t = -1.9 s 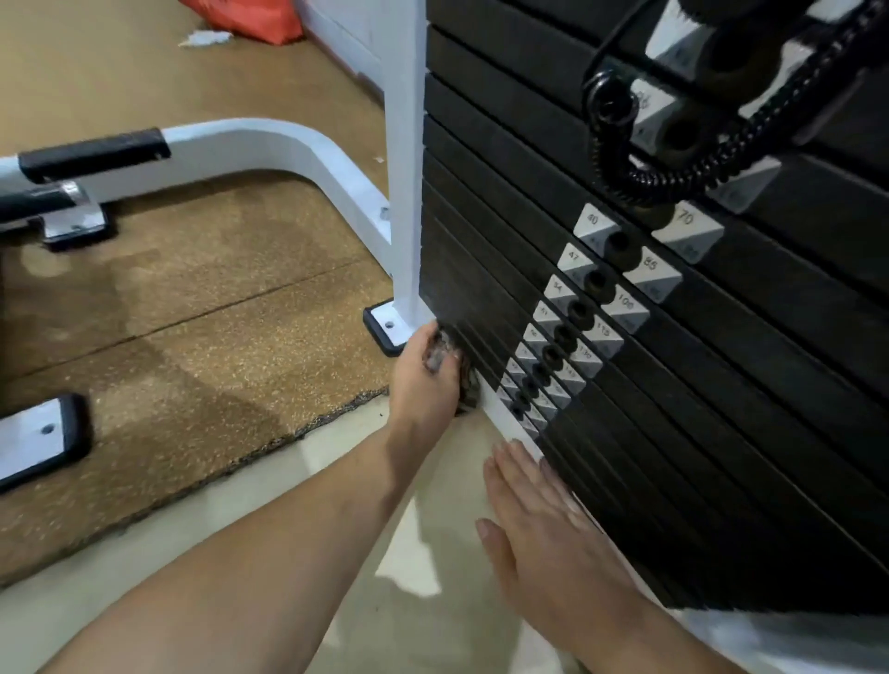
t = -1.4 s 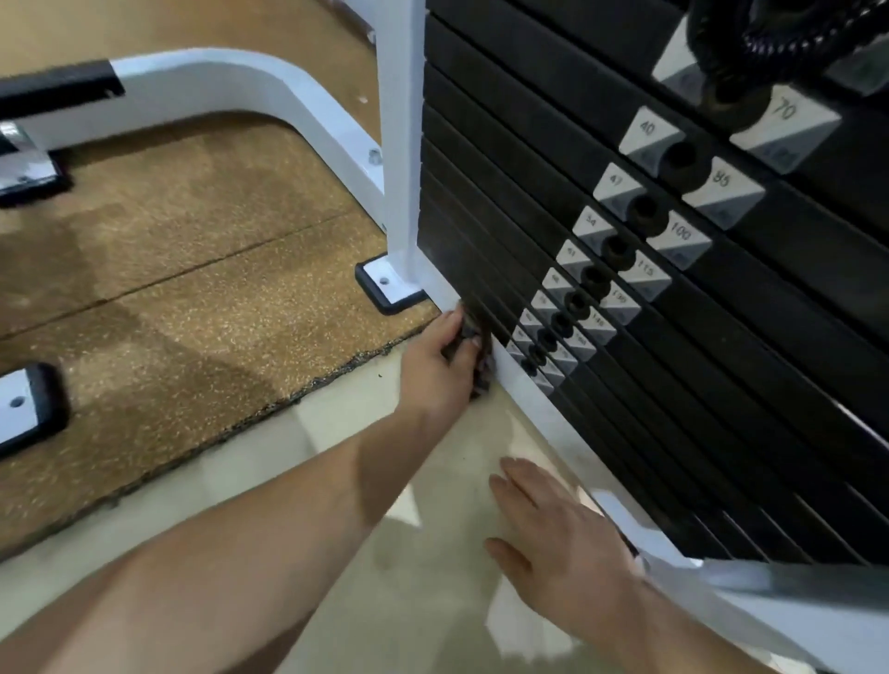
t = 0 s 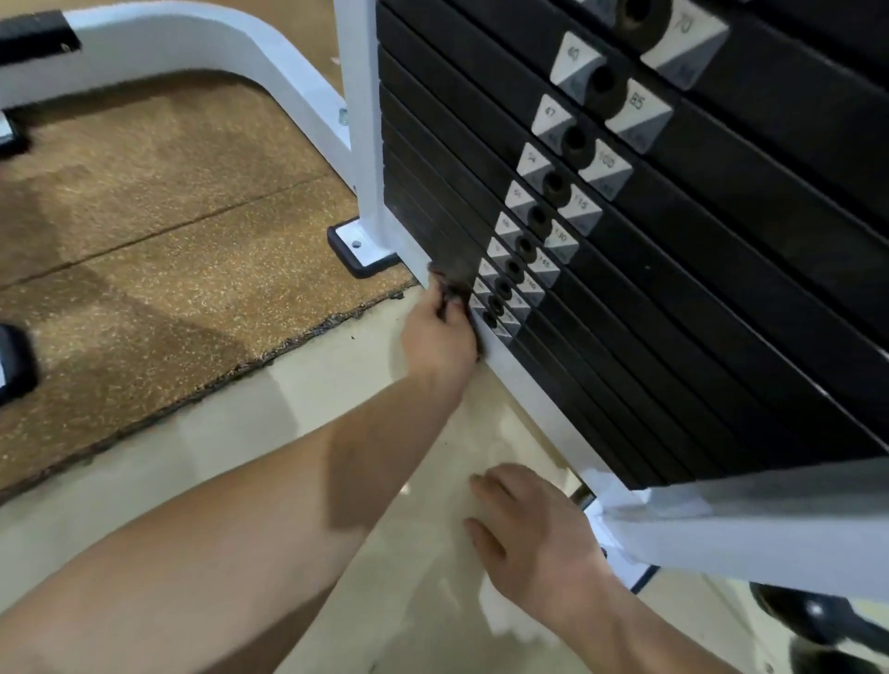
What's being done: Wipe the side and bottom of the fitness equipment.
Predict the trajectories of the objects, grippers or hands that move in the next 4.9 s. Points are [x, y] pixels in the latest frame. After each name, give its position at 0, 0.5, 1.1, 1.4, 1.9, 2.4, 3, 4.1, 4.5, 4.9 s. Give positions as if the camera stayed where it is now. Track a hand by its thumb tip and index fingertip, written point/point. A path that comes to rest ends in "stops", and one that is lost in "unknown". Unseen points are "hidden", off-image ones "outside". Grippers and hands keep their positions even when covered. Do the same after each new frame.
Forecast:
gray striped cleaning cloth: [456, 302] [557, 438] [600, 511] [606, 604] [618, 567] [590, 549] [557, 533] [599, 584] [577, 489] [619, 496]
left hand: [447, 298]/[450, 272] [543, 427]/[561, 432] [576, 505]/[590, 543] [565, 580]/[602, 631] [593, 579]/[601, 572] [559, 577]/[594, 557] [543, 584]/[574, 543] [565, 530]/[587, 527] [598, 506]/[595, 459] [620, 520]/[634, 498]
right hand: [474, 522]/[481, 509] [579, 615]/[594, 615] [635, 586]/[675, 619] [638, 628]/[646, 619] [638, 644]/[637, 598] [631, 630]/[635, 595] [642, 647]/[638, 588] [733, 586]/[716, 605] [739, 567]/[712, 582] [731, 561]/[711, 578]

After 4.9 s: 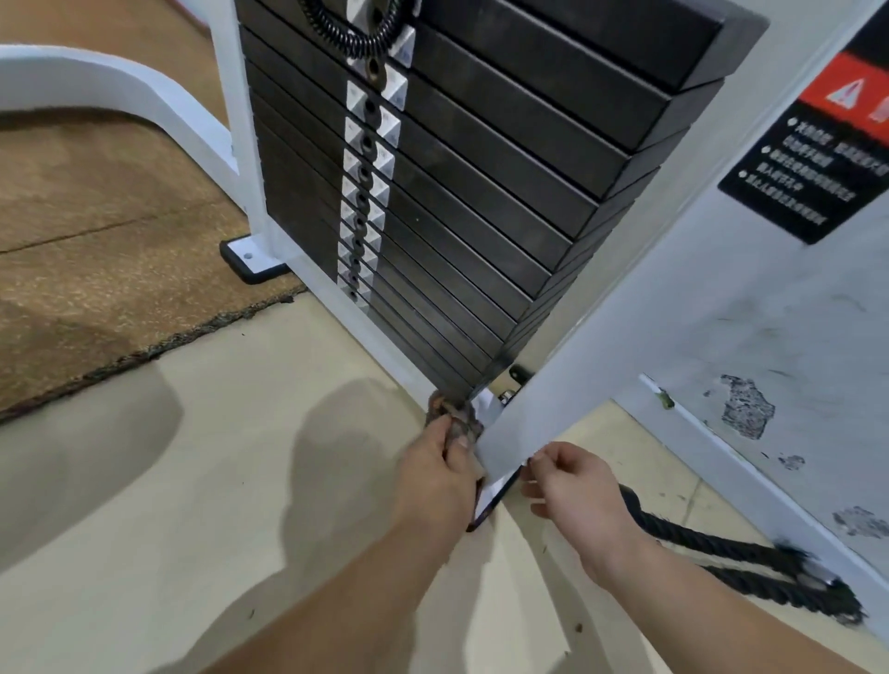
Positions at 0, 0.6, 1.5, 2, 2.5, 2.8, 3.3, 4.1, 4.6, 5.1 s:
gray striped cleaning cloth: [457, 421] [522, 401] [557, 375] [597, 353] [658, 272] [818, 122] [772, 181] [753, 185] [674, 258] outside
left hand: [457, 437]/[469, 423] [528, 435]/[529, 380] [563, 400]/[574, 380] [613, 347]/[597, 337] [674, 301]/[697, 260] [844, 152]/[857, 59] [788, 196]/[813, 132] [728, 232]/[767, 154] [697, 301]/[735, 233] outside
right hand: [536, 457]/[527, 475] [562, 428]/[538, 441] [620, 395]/[646, 339] [674, 365]/[679, 338] outside outside outside outside unknown

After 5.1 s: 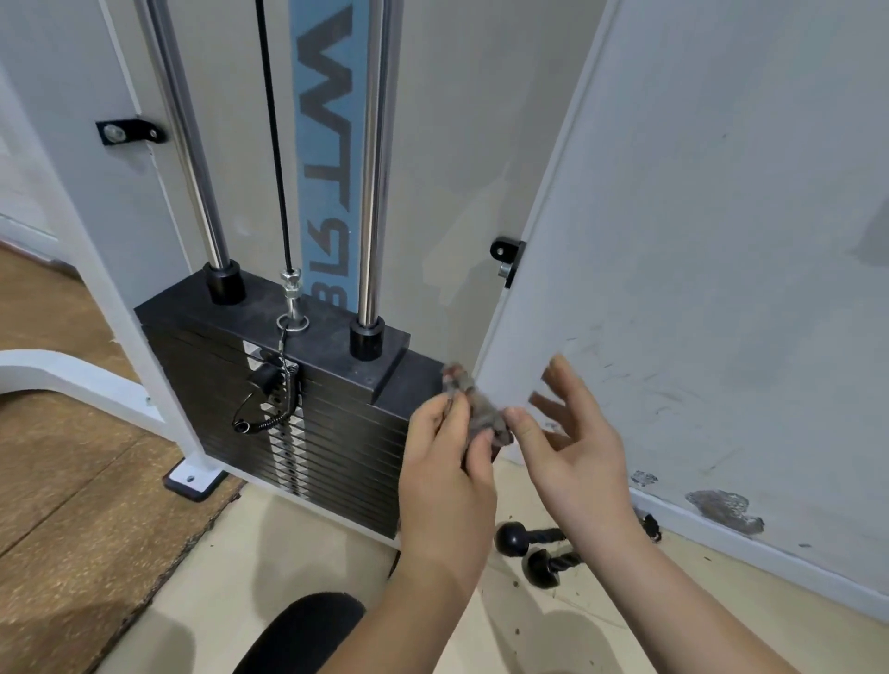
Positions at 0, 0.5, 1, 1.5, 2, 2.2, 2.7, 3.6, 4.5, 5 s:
gray striped cleaning cloth: [476, 406] [495, 329] [480, 353] [479, 325] [483, 303] [451, 354] [461, 349] [586, 96] [660, 33] [656, 36]
left hand: [478, 427]/[465, 383] [508, 335]/[497, 295] [494, 365]/[486, 311] [506, 337]/[494, 281] [506, 310]/[507, 264] [465, 344]/[481, 323] [463, 323]/[485, 314] [606, 89]/outside outside [698, 38]/outside
right hand: [512, 407]/[540, 359] [550, 335]/[539, 333] [545, 335]/[536, 342] [531, 336]/[568, 282] [536, 269]/[583, 176] [534, 265]/[576, 171] [529, 235]/[625, 100] [670, 8]/outside outside outside

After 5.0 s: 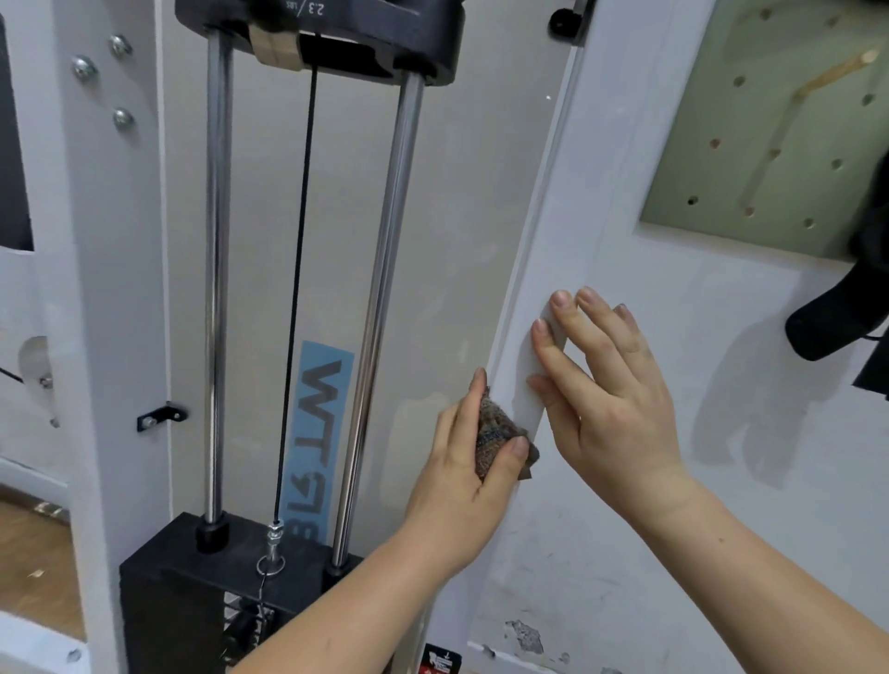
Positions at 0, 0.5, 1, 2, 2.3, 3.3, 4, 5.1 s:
gray striped cleaning cloth: [501, 436] [512, 390] [545, 245] [563, 139] [574, 87] [577, 116] [546, 175] outside
left hand: [520, 438]/[484, 369] [532, 399]/[499, 347] [577, 247]/[532, 214] [613, 102]/[557, 138] [624, 40]/[582, 105] [603, 67]/[564, 137] [577, 149]/[564, 191] outside
right hand: [547, 362]/[546, 322] [562, 288]/[570, 249] [627, 171]/[598, 110] [667, 68]/outside [762, 10]/outside outside outside/[668, 41] outside

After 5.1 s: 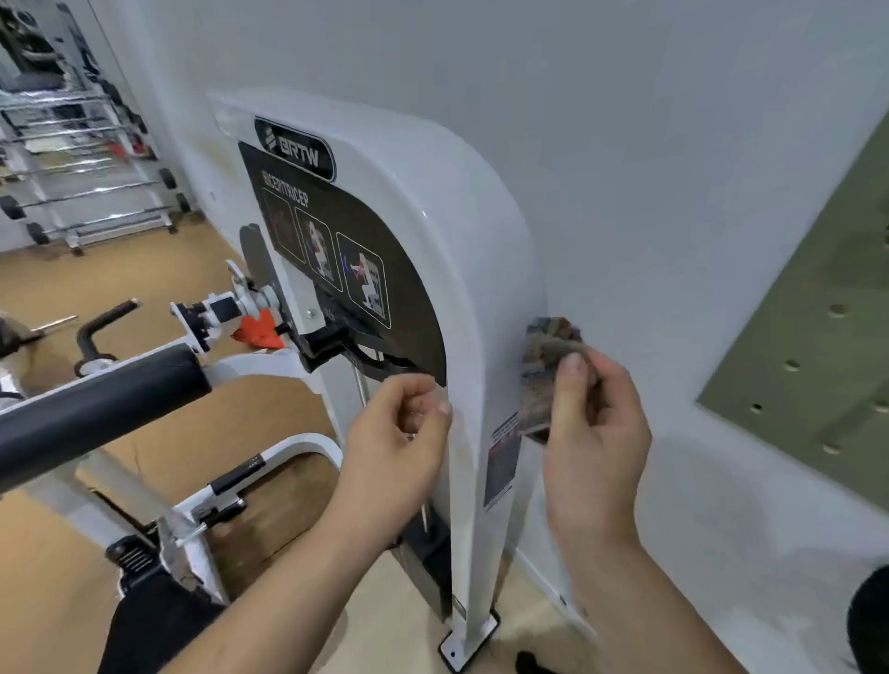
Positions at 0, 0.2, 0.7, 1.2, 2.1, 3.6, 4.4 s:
gray striped cleaning cloth: [550, 372] [525, 344] [466, 238] [420, 191] [411, 210] [488, 353] [505, 407]
left hand: [444, 403]/[441, 384] [423, 372]/[416, 342] [342, 237]/[335, 184] [353, 182]/[359, 128] [355, 180]/[354, 126] [422, 389]/[417, 367] [419, 412]/[416, 390]
right hand: [573, 360]/[566, 343] [494, 355]/[519, 301] [401, 253]/[416, 186] [373, 213]/[401, 152] [383, 216]/[410, 154] [456, 353]/[519, 300] [454, 425]/[505, 365]

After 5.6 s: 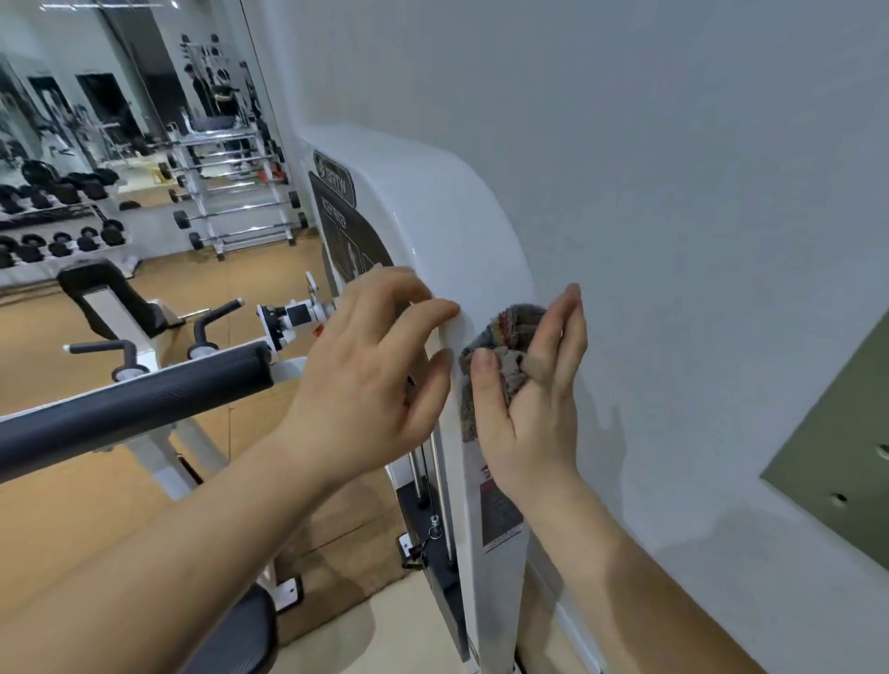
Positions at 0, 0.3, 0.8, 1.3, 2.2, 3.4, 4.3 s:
gray striped cleaning cloth: [506, 354] [511, 409] [494, 480] [562, 387] [525, 430] [523, 470] [538, 452]
left hand: [434, 348]/[433, 305] [444, 354]/[445, 290] [414, 460]/[417, 382] [471, 374]/[488, 332] [513, 441]/[517, 393] [498, 493]/[485, 480] [506, 536]/[510, 516]
right hand: [484, 353]/[568, 290] [468, 407]/[532, 348] [452, 506]/[518, 439] [553, 395]/[598, 341] [527, 446]/[542, 394] [521, 492]/[533, 441] [536, 481]/[520, 442]

